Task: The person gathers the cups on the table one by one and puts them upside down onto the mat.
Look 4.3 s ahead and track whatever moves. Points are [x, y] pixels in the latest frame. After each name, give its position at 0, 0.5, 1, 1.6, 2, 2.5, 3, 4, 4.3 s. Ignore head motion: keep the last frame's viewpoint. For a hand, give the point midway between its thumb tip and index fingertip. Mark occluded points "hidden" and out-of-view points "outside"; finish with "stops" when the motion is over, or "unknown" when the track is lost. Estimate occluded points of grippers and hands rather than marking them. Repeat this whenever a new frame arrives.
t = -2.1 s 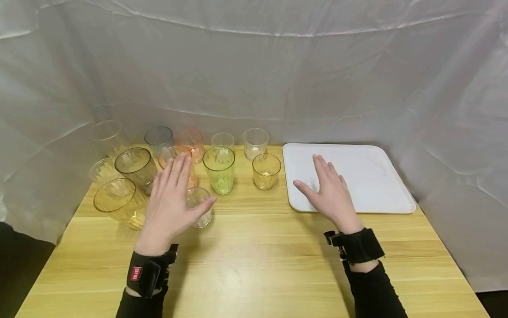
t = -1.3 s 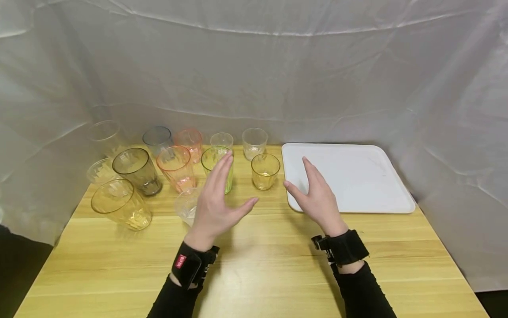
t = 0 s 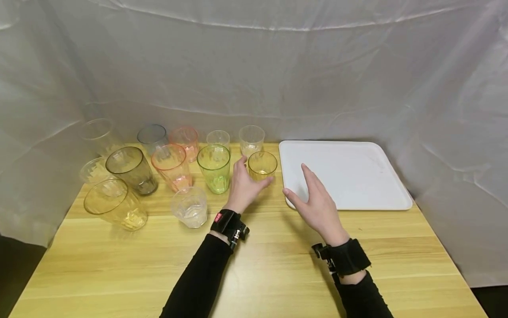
short amber cup: [262, 167] [262, 168] [262, 168] [268, 165] [270, 164] [267, 168] [264, 170] [269, 165] [290, 154]

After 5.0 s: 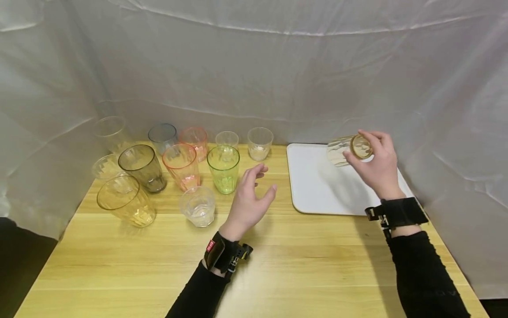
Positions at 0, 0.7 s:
short amber cup: [349, 150] [374, 152]
right hand: [354, 143] [383, 136]

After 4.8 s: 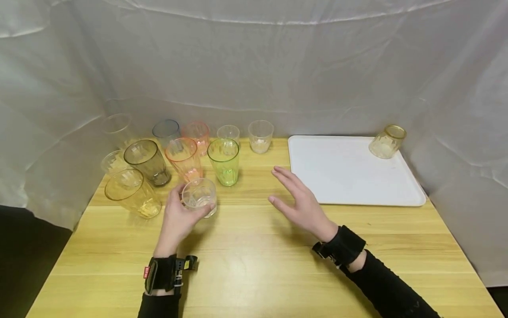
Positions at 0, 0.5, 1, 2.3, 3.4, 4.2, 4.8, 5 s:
short clear faceted cup: [200, 197] [200, 197] [200, 196] [239, 190] [261, 179] [331, 155] [364, 161] [372, 161]
left hand: [200, 194] [203, 197] [201, 194] [230, 182] [233, 188] [203, 180] [208, 188] [211, 192]
right hand: [274, 184] [272, 187] [272, 184] [255, 196] [274, 186] [340, 149] [370, 144] [377, 144]

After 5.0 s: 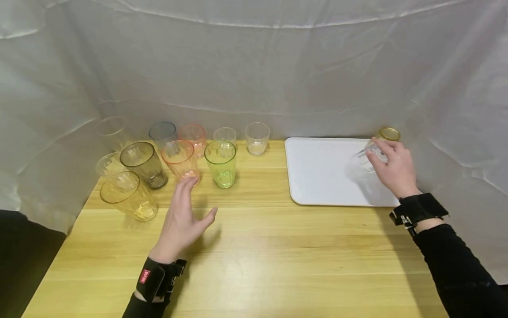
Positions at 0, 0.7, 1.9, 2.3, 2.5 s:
short clear faceted cup: [367, 163] [384, 165] [389, 163] [388, 166] hidden
right hand: [372, 145] [388, 146] [392, 146] [394, 136] [386, 129]

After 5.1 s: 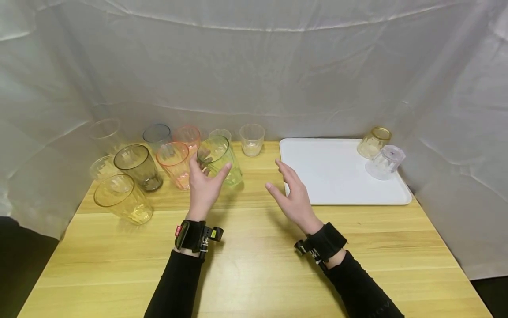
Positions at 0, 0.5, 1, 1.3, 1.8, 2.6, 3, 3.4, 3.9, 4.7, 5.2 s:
tall green cup: [220, 162] [230, 162] [238, 166] [239, 168] [241, 173] [279, 158] [304, 157] [329, 156] [355, 162] [380, 174] [391, 180]
left hand: [217, 157] [219, 158] [226, 162] [228, 165] [230, 169] [215, 170] [205, 173] [202, 176] [204, 184] stops
right hand: [274, 172] [273, 169] [265, 175] [260, 178] [258, 183] [296, 167] [318, 161] [344, 153] [366, 145] [388, 150] [399, 156]

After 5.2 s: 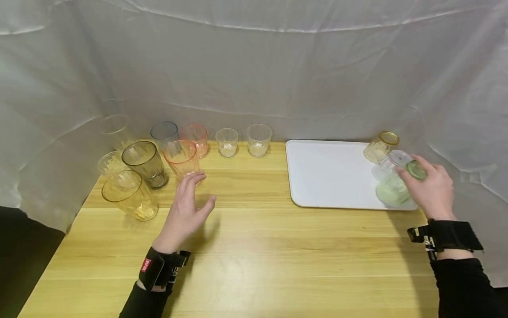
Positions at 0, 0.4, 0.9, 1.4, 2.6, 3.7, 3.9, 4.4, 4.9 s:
tall green cup: [399, 185] [404, 186] [405, 187] [406, 187] [415, 185] stops
left hand: [211, 186] [211, 187] [211, 187] [210, 187] [187, 167] [184, 164] stops
right hand: [408, 161] [413, 162] [418, 162] [421, 162] [324, 158] [277, 192] [277, 194] [278, 194] [281, 189]

